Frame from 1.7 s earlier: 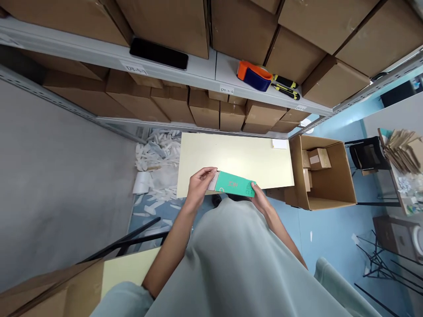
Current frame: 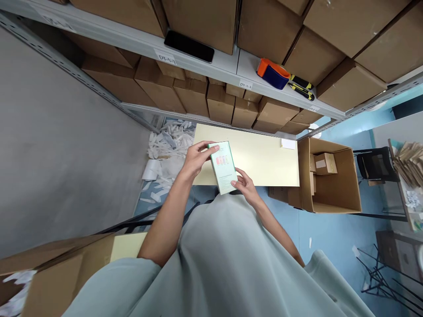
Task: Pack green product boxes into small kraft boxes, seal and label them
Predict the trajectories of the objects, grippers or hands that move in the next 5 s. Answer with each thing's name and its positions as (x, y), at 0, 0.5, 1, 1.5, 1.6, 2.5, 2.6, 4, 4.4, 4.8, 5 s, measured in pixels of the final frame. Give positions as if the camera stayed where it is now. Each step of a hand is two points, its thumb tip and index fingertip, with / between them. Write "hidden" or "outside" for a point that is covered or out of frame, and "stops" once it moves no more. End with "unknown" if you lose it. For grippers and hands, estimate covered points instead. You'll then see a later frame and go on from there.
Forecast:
green and pink product box: (223, 167) (224, 165) (226, 172) (226, 167) (227, 167) (226, 168) (226, 169) (241, 160) (237, 162) (219, 176) (222, 166)
left hand: (221, 147)/(216, 145) (223, 147)/(217, 142) (225, 160)/(220, 147) (230, 158)/(221, 145) (229, 158)/(220, 143) (228, 160)/(219, 148) (229, 160)/(220, 148) (236, 179)/(228, 171) (221, 171)/(221, 176) unknown
right hand: (230, 181)/(231, 168) (223, 180)/(232, 162) (230, 183)/(232, 168) (222, 182)/(234, 160) (224, 180)/(235, 160) (220, 182)/(235, 160) (221, 181)/(235, 159) (247, 145)/(248, 140) (244, 152)/(247, 146) (214, 196)/(212, 194) (219, 179)/(223, 170)

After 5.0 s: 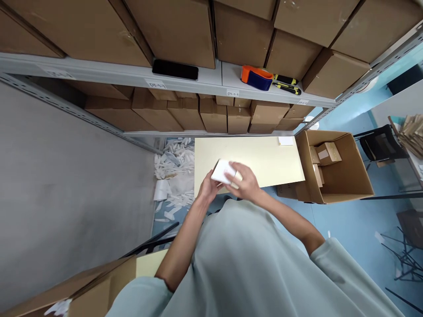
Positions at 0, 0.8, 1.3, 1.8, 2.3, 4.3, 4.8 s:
green and pink product box: (223, 173) (228, 174) (239, 167) (229, 164) (209, 154) stops
left hand: (217, 169)/(221, 174) (228, 158)/(227, 157) (235, 181)/(232, 167) (229, 182)/(220, 168) (214, 168)/(205, 163) outside outside
right hand: (222, 185)/(224, 176) (229, 179)/(222, 188) (247, 153)/(243, 155) (229, 150)/(230, 148) (206, 142)/(205, 141) outside outside

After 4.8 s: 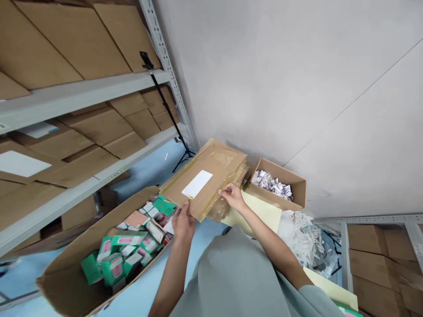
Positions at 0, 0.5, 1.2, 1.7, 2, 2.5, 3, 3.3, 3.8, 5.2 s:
small kraft box with white label: (204, 179) (220, 163) (356, 316) outside outside outside outside outside outside outside
left hand: (188, 200)/(187, 202) (204, 188)/(203, 182) (338, 276)/(331, 258) outside outside outside outside outside outside outside
right hand: (216, 190)/(225, 191) (273, 196)/(272, 194) outside outside outside outside outside outside outside outside

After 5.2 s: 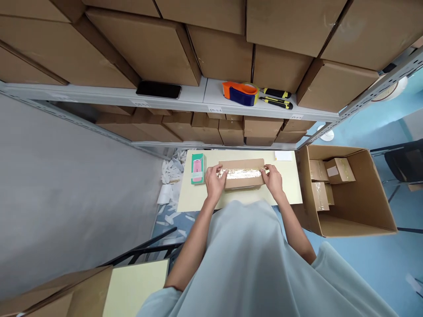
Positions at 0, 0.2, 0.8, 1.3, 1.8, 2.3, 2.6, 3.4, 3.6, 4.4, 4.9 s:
small kraft box with white label: (243, 173) (241, 172) (244, 175) (258, 182) (245, 180) stops
right hand: (262, 169)/(263, 167) (260, 166)/(262, 166) (261, 168)/(257, 170) (276, 176)/(274, 179) (257, 170)/(260, 161) (257, 167)/(259, 161) (257, 167)/(259, 161) (256, 168)/(259, 161) (256, 168)/(258, 162) (246, 109)/(247, 96) (241, 100)/(243, 93)

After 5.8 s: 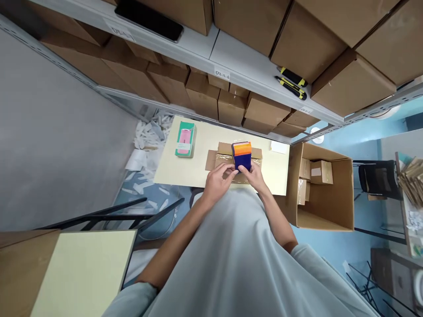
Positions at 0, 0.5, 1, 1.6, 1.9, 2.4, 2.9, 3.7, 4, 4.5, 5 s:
orange and blue tape dispenser: (242, 156) (242, 171) (236, 178) (246, 155) (243, 153) (240, 155) (243, 158) (257, 160) (290, 165) (278, 167) (273, 143)
left hand: (236, 170)/(235, 167) (233, 165)/(231, 162) (223, 169)/(221, 170) (207, 150)/(206, 158) (208, 152)/(207, 158) (211, 154)/(211, 161) (209, 158)/(209, 159) (218, 154)/(217, 155) (217, 154)/(215, 154) (218, 153)/(219, 156) (222, 154)/(221, 156)
right hand: (238, 166)/(236, 163) (241, 185)/(245, 180) (234, 185)/(240, 183) (244, 159)/(255, 160) (239, 157)/(252, 158) (235, 158)/(250, 159) (237, 160)/(251, 161) (252, 164)/(259, 163) (287, 170)/(292, 170) (276, 170)/(280, 168) unknown

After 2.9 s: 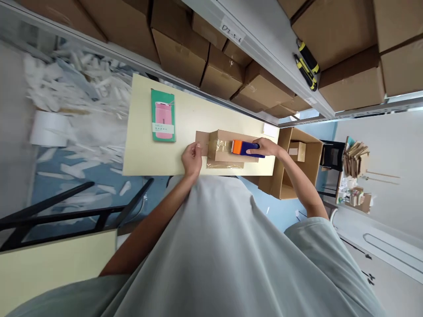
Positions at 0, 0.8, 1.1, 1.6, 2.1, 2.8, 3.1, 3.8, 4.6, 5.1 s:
orange and blue tape dispenser: (247, 149) (261, 150) (287, 155) (272, 153) (276, 133) (288, 71) (279, 5) (276, 25) stops
left hand: (202, 144)/(200, 144) (213, 139)/(211, 140) (211, 139)/(208, 138) (212, 139)/(213, 141) (218, 140)/(216, 142) (278, 101)/(293, 83) (269, 55)/(281, 29) (210, 146)/(197, 135) (226, 143)/(213, 139) (239, 143)/(216, 130)
right hand: (244, 152)/(255, 151) (256, 156)/(260, 153) (285, 160)/(286, 159) (269, 156)/(271, 153) unknown

